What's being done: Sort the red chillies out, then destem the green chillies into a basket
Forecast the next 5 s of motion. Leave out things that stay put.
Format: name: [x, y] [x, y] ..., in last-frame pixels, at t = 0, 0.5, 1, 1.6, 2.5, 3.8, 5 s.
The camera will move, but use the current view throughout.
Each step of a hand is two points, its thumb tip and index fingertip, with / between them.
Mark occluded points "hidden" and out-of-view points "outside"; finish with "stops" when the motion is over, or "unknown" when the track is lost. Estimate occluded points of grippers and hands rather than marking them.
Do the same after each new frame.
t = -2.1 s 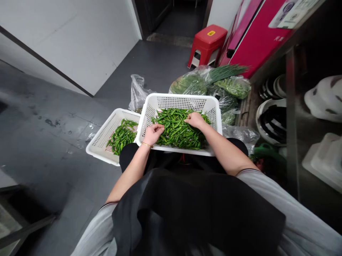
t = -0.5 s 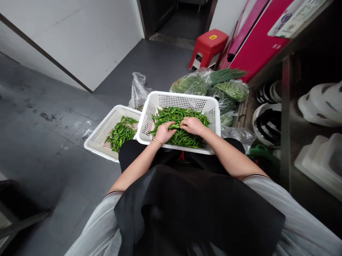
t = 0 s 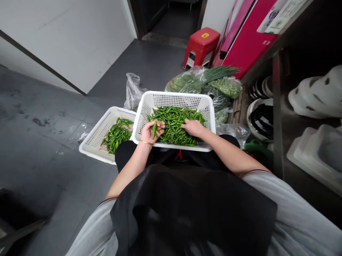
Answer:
bunch of green chillies: [154, 129] [163, 126] [171, 124] [155, 134] [167, 135] [161, 126] [156, 126]
right hand: [183, 127]/[181, 127] [184, 126]/[183, 125] [174, 122]/[174, 124] [172, 124]/[173, 123] [171, 134]/[178, 139] [175, 127]/[177, 134] [170, 122]/[172, 124]

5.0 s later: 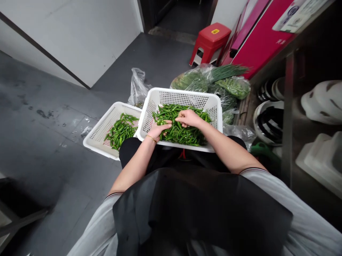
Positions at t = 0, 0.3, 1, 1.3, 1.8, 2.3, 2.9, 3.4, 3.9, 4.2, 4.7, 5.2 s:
bunch of green chillies: [162, 124] [171, 133] [172, 125] [156, 130] [169, 134] [160, 125] [166, 123] [164, 134] hidden hidden hidden hidden
left hand: [173, 126]/[170, 124] [180, 129]/[176, 127] [179, 131]/[176, 127] [159, 123]/[159, 123] [178, 128]/[176, 126] [169, 126]/[166, 118] [177, 125]/[172, 118] [169, 125]/[167, 124] [125, 118]/[118, 109] [171, 124]/[173, 118] [175, 135]/[175, 134] [173, 124]/[174, 128]
right hand: [175, 120]/[178, 123] [178, 121]/[178, 121] [179, 122]/[179, 127] [171, 140]/[171, 138] [174, 123]/[176, 127] [175, 131]/[176, 131] [171, 126]/[177, 128] [167, 141]/[171, 145] [179, 116]/[178, 114] [177, 120]/[179, 118] [176, 130]/[177, 136] [172, 130]/[170, 130]

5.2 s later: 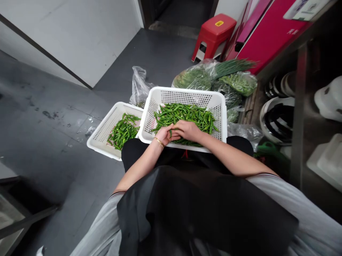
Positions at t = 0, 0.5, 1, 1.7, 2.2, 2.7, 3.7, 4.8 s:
bunch of green chillies: [171, 132] [174, 128] [160, 124] [172, 127] [161, 127] [170, 122] [164, 124] [168, 131]
left hand: [176, 124]/[176, 128] [181, 131]/[177, 133] [173, 127]/[168, 127] [182, 127]/[176, 128] [168, 124]/[166, 122] [179, 124]/[176, 124] [173, 126]/[172, 122] [177, 121]/[176, 123]
right hand: [175, 130]/[173, 130] [176, 129]/[182, 134] [182, 135]/[182, 134] [175, 134]/[179, 139] [187, 137]/[184, 136] [179, 124]/[183, 128] [182, 125]/[182, 126] [175, 129]/[178, 136]

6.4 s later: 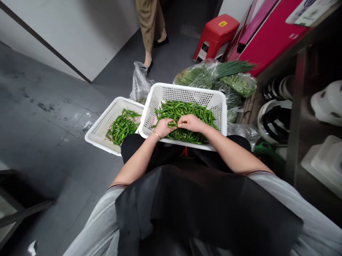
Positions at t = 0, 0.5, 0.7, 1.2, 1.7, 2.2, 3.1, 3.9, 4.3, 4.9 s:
bunch of green chillies: [172, 124] [159, 125] [169, 124] [165, 122] [165, 121] [158, 122] [164, 127] [166, 128] [170, 125] [167, 130]
left hand: [177, 129]/[175, 125] [170, 126]/[165, 124] [173, 129]/[171, 125] [173, 125]/[169, 122] [175, 125]/[172, 120] [167, 123]/[164, 121] [172, 120]/[171, 116] [175, 123]/[172, 121] [179, 126]/[173, 123] [175, 124]/[172, 123]
right hand: [177, 126]/[178, 128] [177, 131]/[175, 129] [175, 129]/[173, 127] [176, 122]/[175, 126] [177, 119]/[177, 120] [171, 124]/[173, 124] [172, 121]/[175, 129] [178, 126]/[179, 130] [174, 136]/[181, 140] [177, 127]/[179, 126]

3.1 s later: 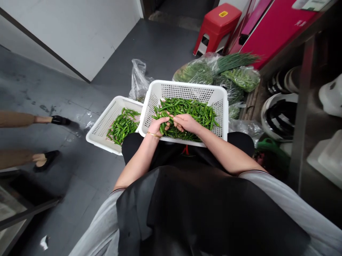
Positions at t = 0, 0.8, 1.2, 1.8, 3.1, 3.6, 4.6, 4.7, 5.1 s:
bunch of green chillies: [164, 126] [166, 127] [170, 124] [167, 128] [144, 125] hidden hidden hidden hidden
bunch of green chillies: hidden hidden hidden hidden hidden [186, 115] [178, 127] [175, 132] [169, 129]
left hand: [172, 118]/[170, 114] [175, 121]/[172, 120] [179, 125]/[173, 121] [175, 122]/[172, 122] [145, 124]/[147, 117] [157, 113]/[155, 106] [187, 127]/[181, 129] [182, 125]/[181, 127] [178, 120]/[174, 123]
right hand: [172, 119]/[175, 127] [178, 124]/[179, 128] [174, 134]/[181, 139] [178, 125]/[179, 124] [177, 123]/[180, 125] [187, 108]/[188, 109] [182, 124]/[183, 126] [180, 122]/[183, 121] [182, 121]/[183, 125]

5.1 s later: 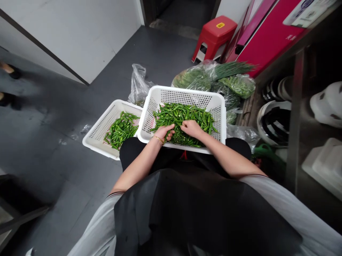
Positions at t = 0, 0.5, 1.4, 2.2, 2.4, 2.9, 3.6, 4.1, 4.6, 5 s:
bunch of green chillies: [168, 134] [165, 130] [165, 134] [159, 136] [162, 127] [156, 130] [172, 120] [171, 119] [163, 132] [162, 118]
left hand: [177, 125]/[173, 128] [172, 125]/[171, 126] [173, 126]/[172, 128] [165, 131]/[164, 130] [167, 129]/[167, 126] [164, 122]/[164, 126] [176, 124]/[175, 122] [181, 123]/[178, 121] [172, 123]/[169, 124] [168, 111]/[164, 113]
right hand: [181, 127]/[182, 130] [183, 125]/[184, 122] [178, 126]/[178, 125] [175, 124]/[175, 121] [174, 123]/[176, 123] [176, 125]/[177, 126] [178, 121]/[179, 122] [177, 117]/[181, 123] [180, 133]/[183, 133] [177, 122]/[179, 126]

